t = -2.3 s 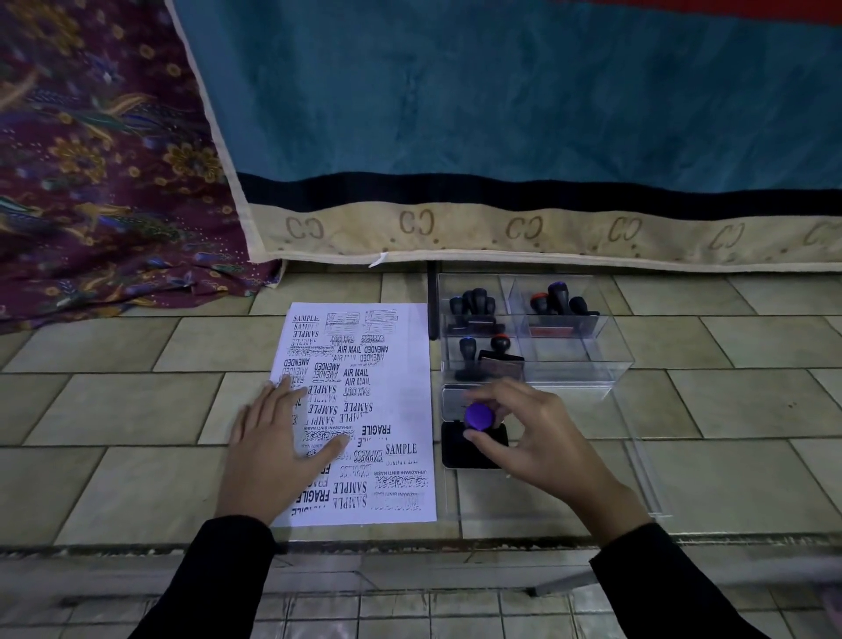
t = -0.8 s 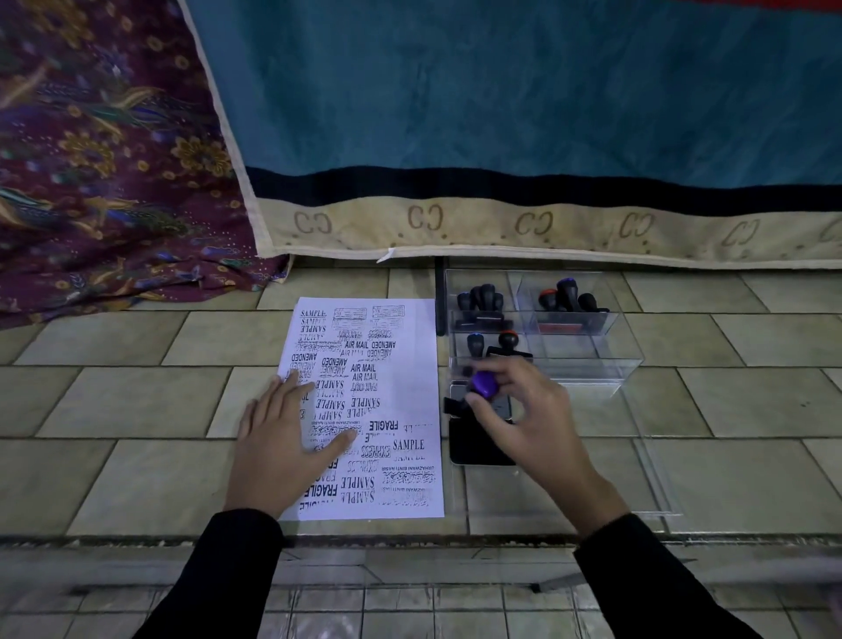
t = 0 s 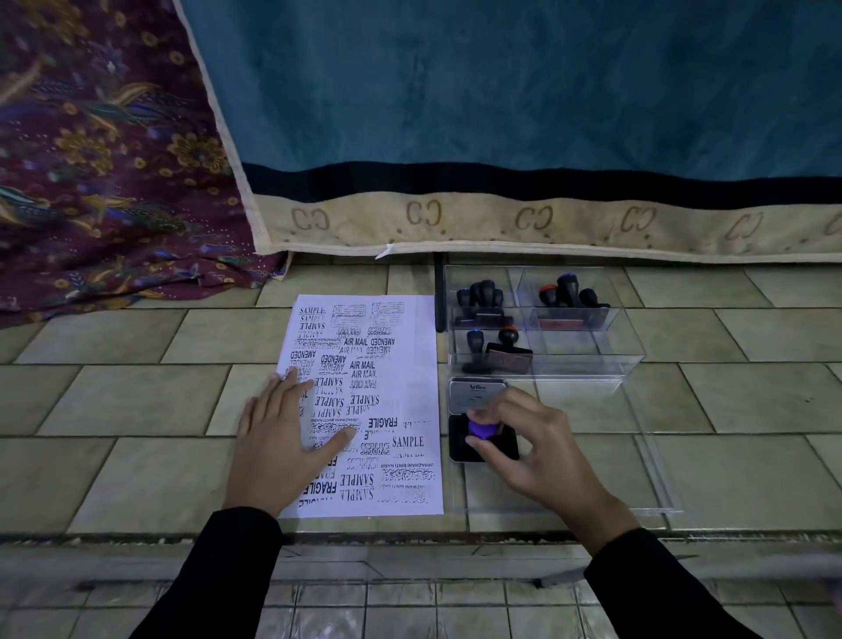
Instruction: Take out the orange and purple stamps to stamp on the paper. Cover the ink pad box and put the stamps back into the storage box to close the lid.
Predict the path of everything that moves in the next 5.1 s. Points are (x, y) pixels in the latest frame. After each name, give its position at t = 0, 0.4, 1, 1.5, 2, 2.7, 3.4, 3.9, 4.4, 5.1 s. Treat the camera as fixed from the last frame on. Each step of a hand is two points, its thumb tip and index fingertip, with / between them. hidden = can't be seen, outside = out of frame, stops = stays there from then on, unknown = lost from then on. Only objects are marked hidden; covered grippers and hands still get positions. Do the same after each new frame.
purple-topped rubber stamp: (483, 430) (449, 395) (418, 399) (430, 382) (487, 310) (473, 323) (464, 329) stops
Artline ink pad box: (479, 427) (479, 427) (479, 427) (479, 427) (479, 427) (479, 427) (484, 422) (484, 423) (488, 446) (488, 443)
left hand: (351, 427)/(312, 377) (351, 426)/(312, 376) (352, 425)/(312, 377) (350, 427)/(312, 378) (352, 427)/(313, 379) (343, 429)/(315, 379) (341, 429)/(314, 392) (440, 445)/(412, 372) (472, 432)/(463, 399) (477, 448)/(458, 407)
right hand: (468, 432)/(473, 418) (436, 400)/(441, 378) (409, 401)/(410, 388) (423, 381)/(425, 357) (478, 302)/(489, 291) (469, 319)/(471, 316) (508, 393)/(510, 387) (511, 386)/(510, 371) (519, 435)/(513, 427) (476, 464)/(466, 411)

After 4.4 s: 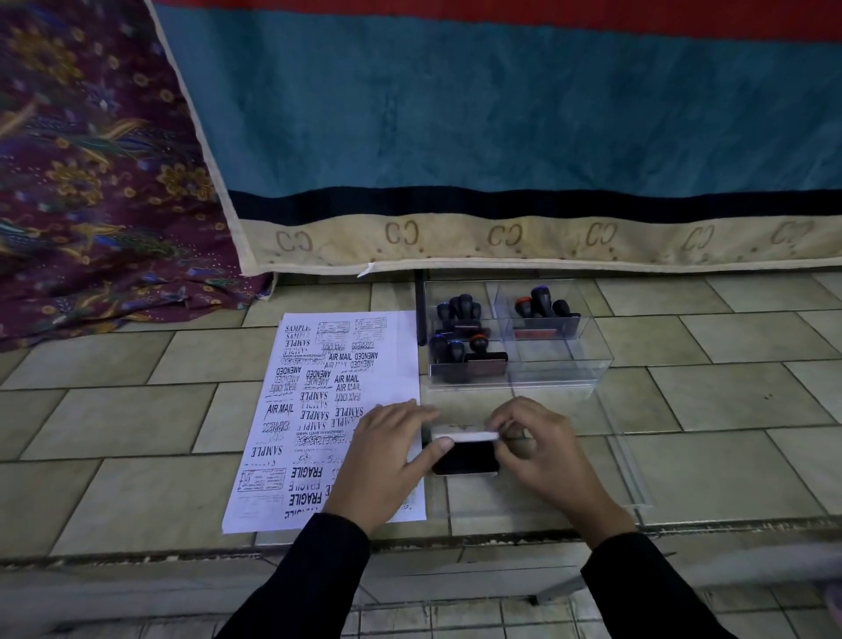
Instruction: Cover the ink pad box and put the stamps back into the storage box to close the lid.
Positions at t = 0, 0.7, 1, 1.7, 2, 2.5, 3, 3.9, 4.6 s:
Artline ink pad box: (464, 448) (465, 447) (522, 361) (543, 339) (539, 348) (540, 350) (543, 357) stops
clear plastic lid: (534, 447) (534, 447) (534, 447) (534, 447) (534, 447) (534, 447) (532, 445) (521, 322) (514, 319)
left hand: (449, 437)/(443, 407) (455, 452)/(438, 415) (428, 433)/(422, 410) (429, 437)/(425, 417) (430, 437)/(426, 416) (410, 410)/(423, 405) (428, 421)/(428, 410) (432, 338)/(421, 302) (437, 327)/(423, 318)
right hand: (496, 439)/(490, 431) (457, 469)/(446, 419) (514, 389)/(511, 346) (547, 358)/(541, 332) (550, 372)/(545, 355) (551, 354)/(547, 356) (594, 413)/(616, 397) (624, 333)/(620, 312) (594, 308)/(589, 306)

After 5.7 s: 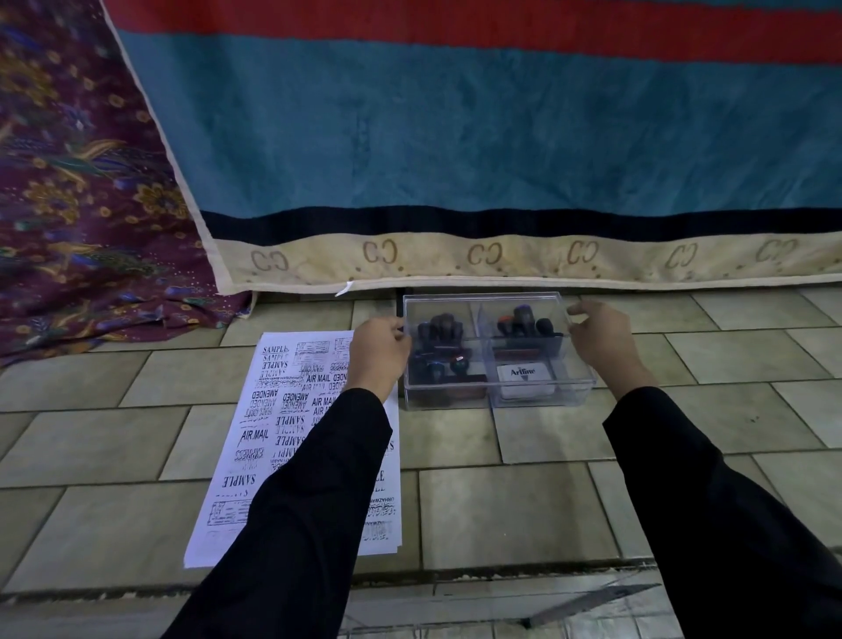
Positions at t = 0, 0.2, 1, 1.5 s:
Artline ink pad box: (525, 378) (525, 378) (533, 417) (536, 435)
clear plastic lid: (493, 340) (494, 340) (499, 376) (502, 393)
clear compartment storage box: (493, 357) (493, 357) (500, 392) (503, 410)
left hand: (402, 336)/(410, 328) (399, 339)/(408, 341) (404, 390)/(405, 382) (405, 408)/(401, 395)
right hand: (577, 324)/(572, 311) (578, 325)/(570, 318) (589, 381)/(580, 373) (594, 398)/(586, 386)

